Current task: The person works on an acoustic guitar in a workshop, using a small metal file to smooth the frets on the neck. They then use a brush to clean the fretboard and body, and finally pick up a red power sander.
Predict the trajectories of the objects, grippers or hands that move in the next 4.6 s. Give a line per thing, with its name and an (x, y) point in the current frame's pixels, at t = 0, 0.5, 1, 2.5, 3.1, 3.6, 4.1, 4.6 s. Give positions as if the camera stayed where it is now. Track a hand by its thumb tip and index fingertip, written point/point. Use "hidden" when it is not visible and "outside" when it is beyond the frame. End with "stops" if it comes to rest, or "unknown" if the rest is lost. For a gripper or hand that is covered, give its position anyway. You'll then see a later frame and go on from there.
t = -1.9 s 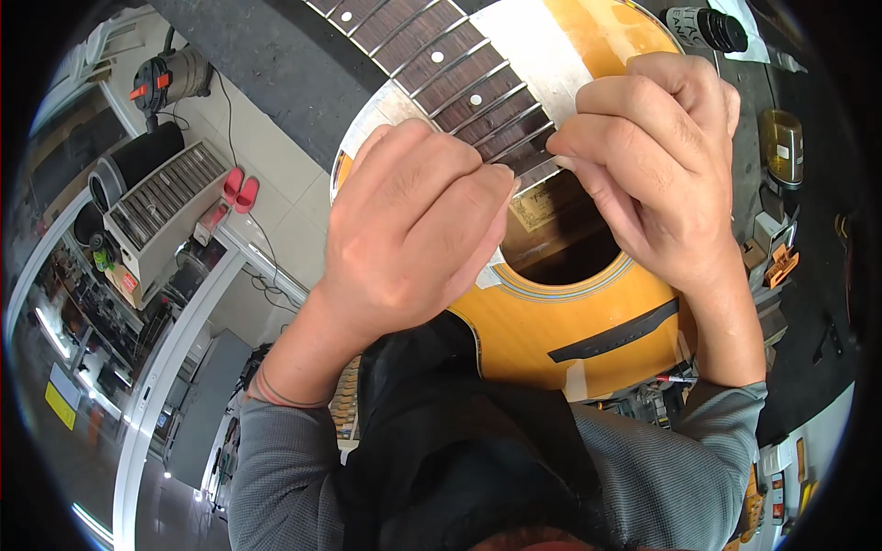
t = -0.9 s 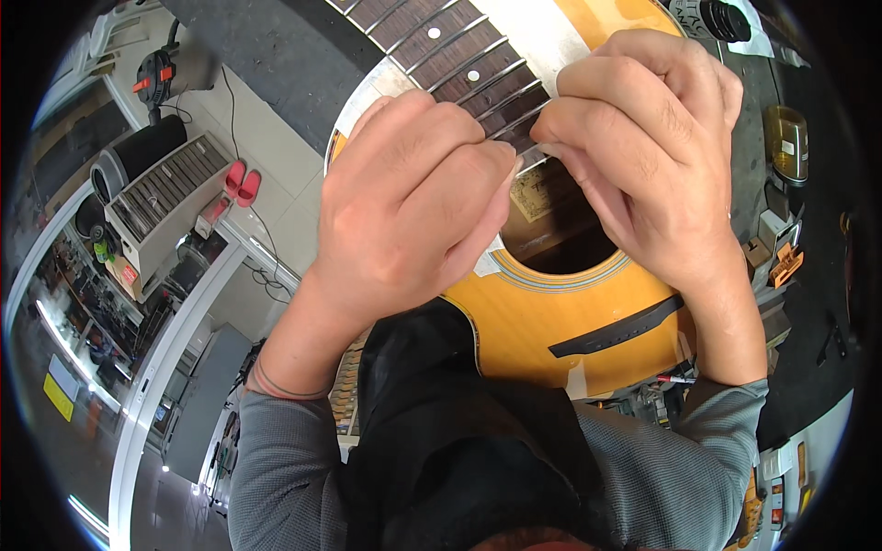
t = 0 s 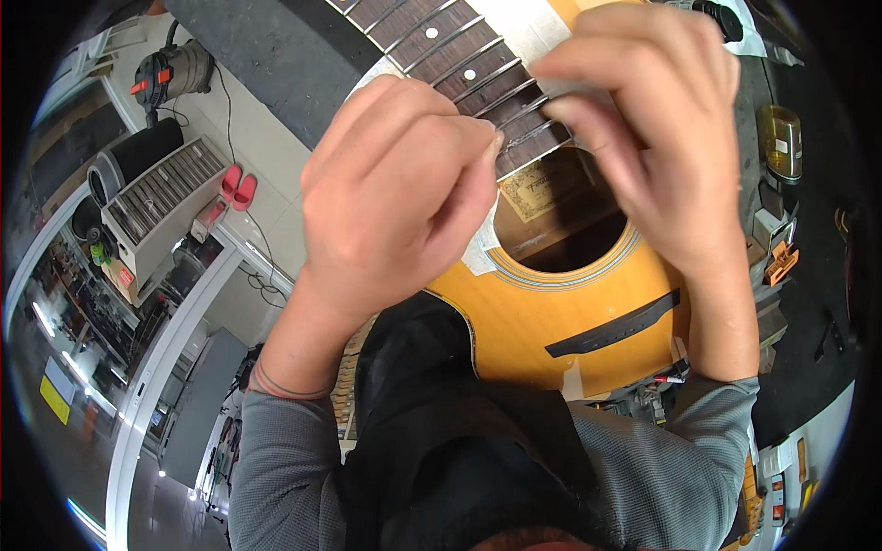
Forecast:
small thin metal blade: (518, 116) (545, 119) (542, 115) (515, 151) (503, 145) (493, 133) stops
left hand: (476, 137)/(483, 134) (488, 133)/(508, 129) (493, 123)/(507, 126) (467, 163)/(477, 156) (462, 160)/(472, 154) (458, 157)/(466, 149) (454, 167)/(462, 159) (446, 166)/(455, 159)
right hand: (566, 96)/(560, 67) (563, 111)/(578, 94) (560, 101)/(577, 83) (551, 141)/(541, 126) (543, 129)/(533, 122) (518, 124)/(518, 112) (530, 129)/(516, 125) (536, 122)/(518, 115)

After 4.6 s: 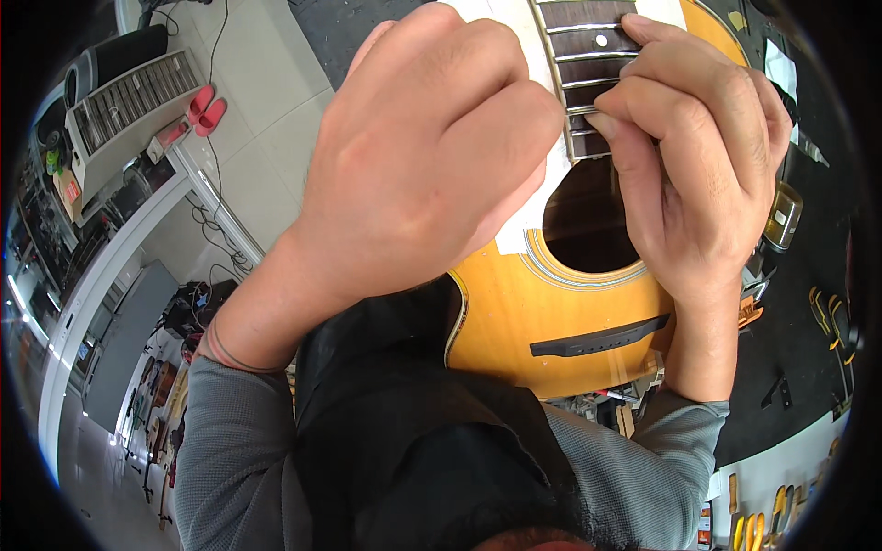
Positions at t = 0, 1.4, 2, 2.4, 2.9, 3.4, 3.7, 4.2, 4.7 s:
small thin metal blade: (580, 112) (576, 124) (573, 140) (575, 131) (585, 123) (581, 126) (576, 140) (571, 127) (575, 123)
left hand: (505, 122)/(536, 117) (508, 117)/(533, 112) (511, 135)/(532, 130) (513, 130)/(531, 125) (513, 119)/(534, 119) (511, 125)/(535, 120) (510, 135)/(537, 127) (503, 133)/(530, 126) (506, 141)/(535, 122)
right hand: (621, 115)/(620, 101) (588, 107)/(596, 96) (604, 135)/(608, 123) (608, 126)/(611, 120) (609, 94)/(630, 87) (598, 114)/(615, 106) (610, 133)/(615, 119) stops

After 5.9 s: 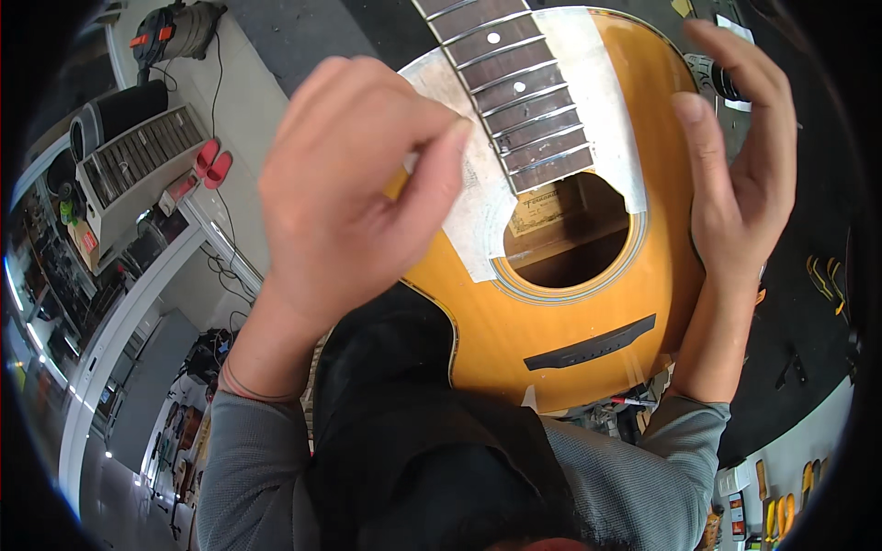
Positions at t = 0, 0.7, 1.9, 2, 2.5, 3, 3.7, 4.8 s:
small thin metal blade: (504, 116) (570, 117) (574, 135) (574, 144) (571, 134) (573, 135) (571, 137) (576, 125)
left hand: (441, 131)/(445, 130) (507, 135)/(526, 124) (510, 148)/(538, 133) (511, 153)/(540, 139) (511, 143)/(542, 132) (513, 141)/(541, 134) (499, 149)/(532, 138) (518, 135)/(542, 127)
right hand: (680, 95)/(694, 39) (604, 119)/(610, 95) (610, 133)/(613, 111) (613, 141)/(616, 119) (608, 133)/(612, 109) (609, 139)/(613, 107) (602, 135)/(615, 115) (606, 126)/(614, 108)

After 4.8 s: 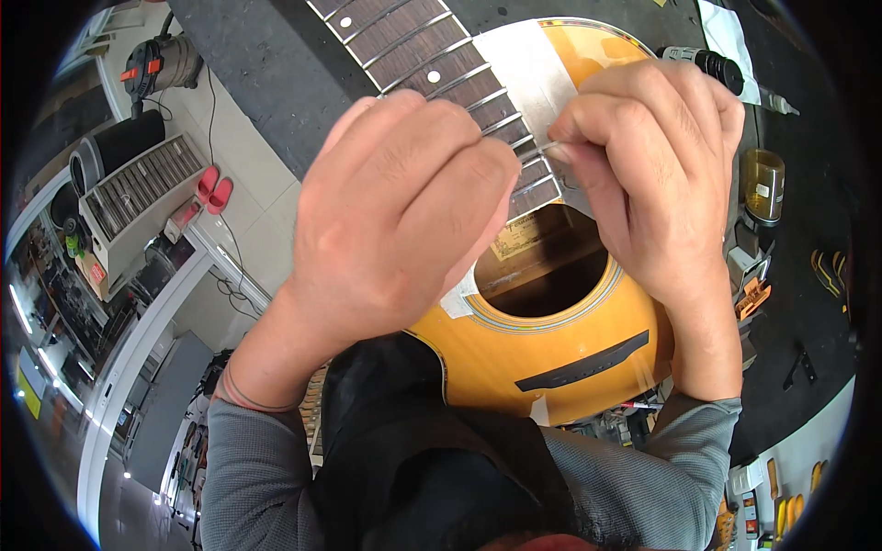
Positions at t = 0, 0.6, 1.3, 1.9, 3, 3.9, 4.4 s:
small thin metal blade: (536, 150) (523, 168) (515, 164) (507, 181) (499, 169) (481, 195) (481, 202)
left hand: (478, 167)/(495, 160) (464, 173)/(480, 171) (461, 174)/(476, 172) (454, 185)/(467, 178) (439, 192)/(446, 183) (429, 206)/(439, 195) (429, 212)/(436, 203)
right hand: (573, 145)/(576, 127) (561, 156)/(558, 131) (556, 165)/(550, 137) (554, 168)/(544, 144) (553, 155)/(550, 136) (525, 181)/(518, 161) (522, 183)/(513, 162)

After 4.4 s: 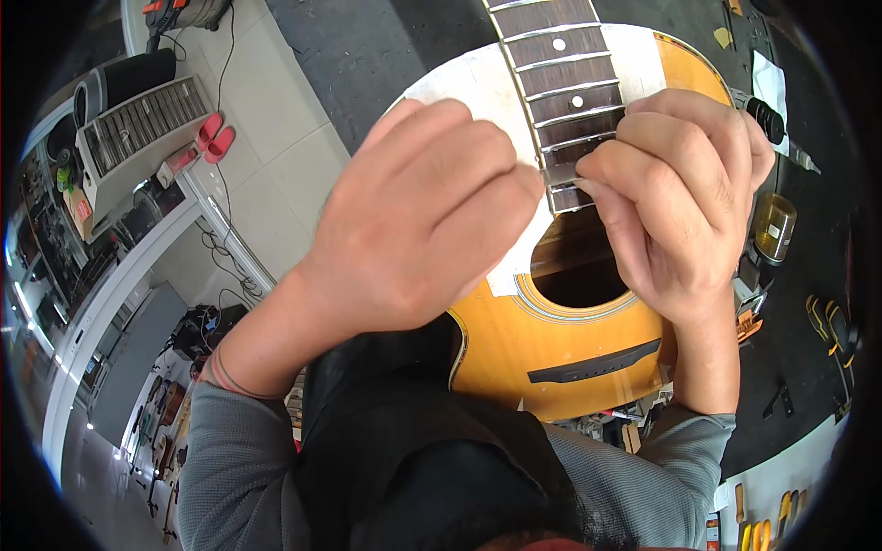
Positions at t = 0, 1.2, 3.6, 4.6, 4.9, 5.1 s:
small thin metal blade: (561, 180) (578, 121) (583, 172) (600, 133) (604, 163) (601, 139)
left hand: (497, 180)/(522, 170) (491, 156)/(510, 148) (520, 165)/(551, 160) (541, 136)/(563, 141) (542, 149)/(568, 156) (544, 139)/(571, 145)
right hand: (597, 172)/(604, 149) (686, 115)/(675, 81) (613, 168)/(621, 148) (619, 136)/(639, 119) (612, 155)/(635, 137) (638, 125)/(651, 117)

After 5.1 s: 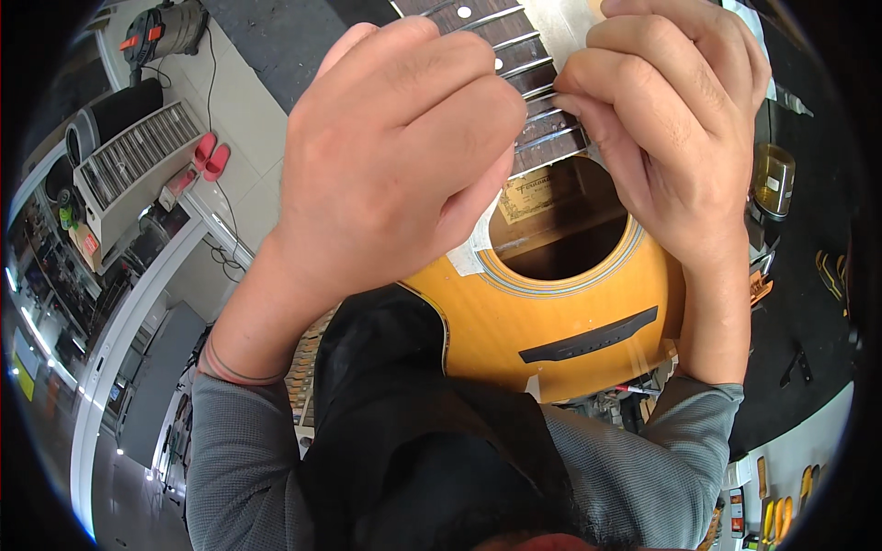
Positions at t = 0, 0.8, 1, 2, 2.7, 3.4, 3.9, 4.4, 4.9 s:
small thin metal blade: (540, 99) (552, 89) (552, 104) (531, 61) (545, 110) (546, 102) (549, 98) (552, 90) (558, 92)
left hand: (479, 111)/(499, 111) (478, 106)/(494, 105) (477, 117)/(501, 108) (474, 88)/(482, 60) (472, 136)/(503, 120) (477, 121)/(502, 109) (480, 121)/(504, 108) (481, 99)/(506, 87) (482, 100)/(506, 92)
right hand: (587, 80)/(594, 66) (571, 99)/(594, 68) (564, 98)/(582, 67) (680, 97)/(713, 10) (585, 122)/(582, 90) (587, 110)/(584, 79) (584, 105)/(583, 80) (594, 78)/(591, 53) (591, 89)/(593, 65)

